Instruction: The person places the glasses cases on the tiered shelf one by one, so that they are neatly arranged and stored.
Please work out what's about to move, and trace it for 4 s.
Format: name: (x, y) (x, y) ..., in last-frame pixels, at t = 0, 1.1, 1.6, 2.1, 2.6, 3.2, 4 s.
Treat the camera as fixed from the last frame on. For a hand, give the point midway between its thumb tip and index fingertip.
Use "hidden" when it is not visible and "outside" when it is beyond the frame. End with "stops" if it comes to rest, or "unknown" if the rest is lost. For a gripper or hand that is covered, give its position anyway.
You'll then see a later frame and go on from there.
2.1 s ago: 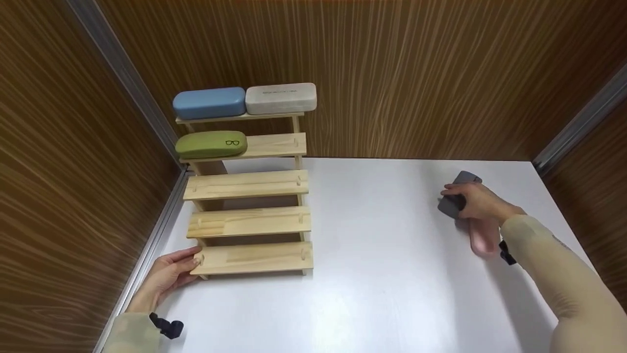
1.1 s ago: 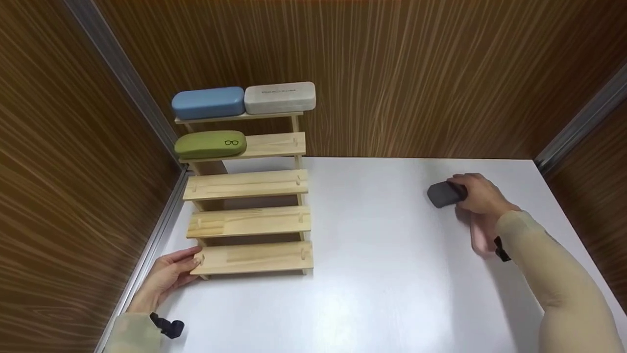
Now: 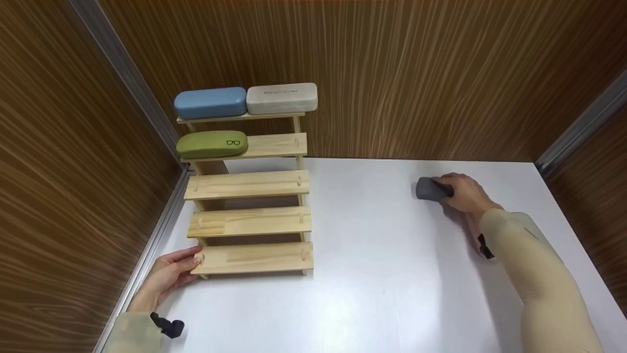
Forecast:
dark gray-blue glasses case: (447, 190) (428, 182) (415, 180) (395, 176) (376, 170) (351, 155) (299, 143)
right hand: (443, 188) (425, 182) (412, 179) (393, 177) (375, 171) (350, 156) (298, 142)

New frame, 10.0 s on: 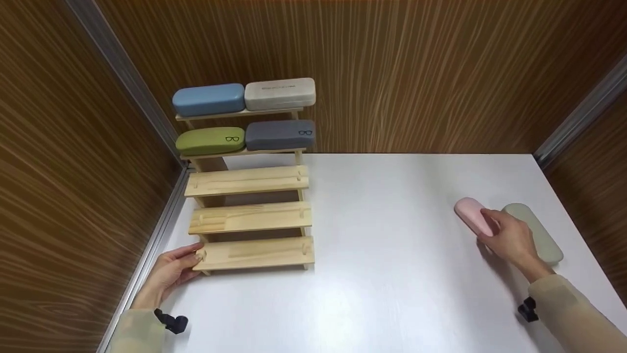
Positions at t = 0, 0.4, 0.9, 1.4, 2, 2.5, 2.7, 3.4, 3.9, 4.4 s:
pink glasses case: (480, 222) (480, 220) (464, 213) (440, 205) (410, 195) (388, 192) (380, 189) (344, 183) (311, 183) (281, 182)
right hand: (485, 220) (485, 219) (472, 210) (449, 204) (423, 195) (403, 192) (396, 189) (361, 182) (330, 181) (298, 180)

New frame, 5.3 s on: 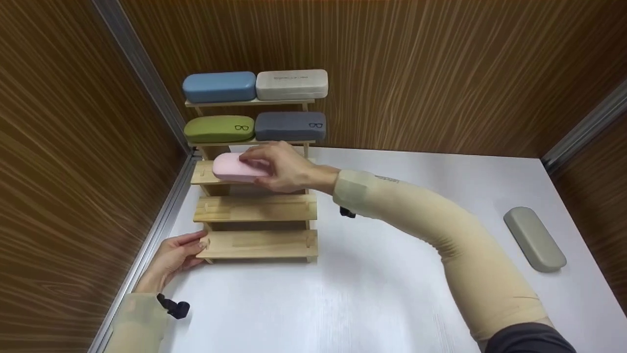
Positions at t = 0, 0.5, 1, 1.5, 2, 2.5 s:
pink glasses case: (246, 168) (232, 165) (226, 165) (223, 167) stops
right hand: (254, 167) (237, 164) (228, 164) stops

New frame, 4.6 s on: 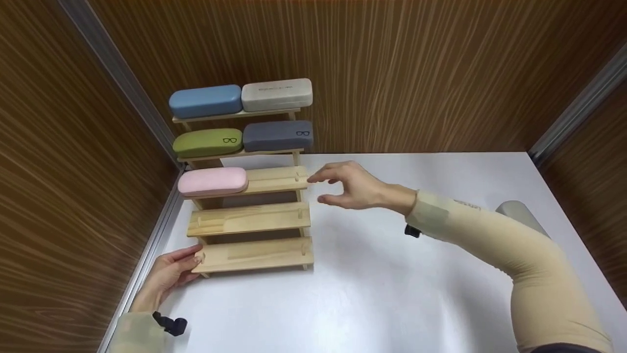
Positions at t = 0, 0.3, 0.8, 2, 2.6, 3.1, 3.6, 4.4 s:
right hand: (318, 189) (338, 190) (374, 192) (487, 193) (522, 213) (530, 225) stops

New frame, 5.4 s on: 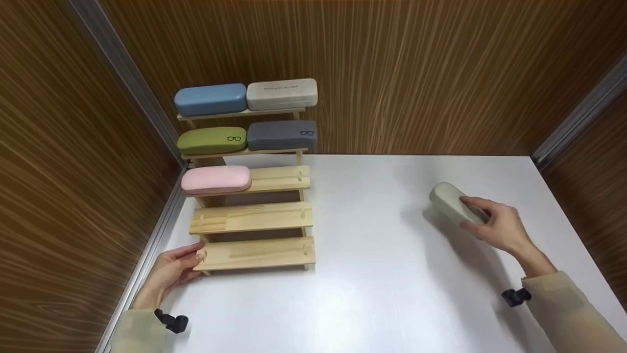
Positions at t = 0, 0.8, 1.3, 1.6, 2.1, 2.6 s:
pale gray-green glasses case: (460, 209) (403, 191) (375, 184) (358, 183) (324, 177) (297, 176)
right hand: (466, 209) (409, 193) (382, 186) (365, 184) (333, 176) (306, 174)

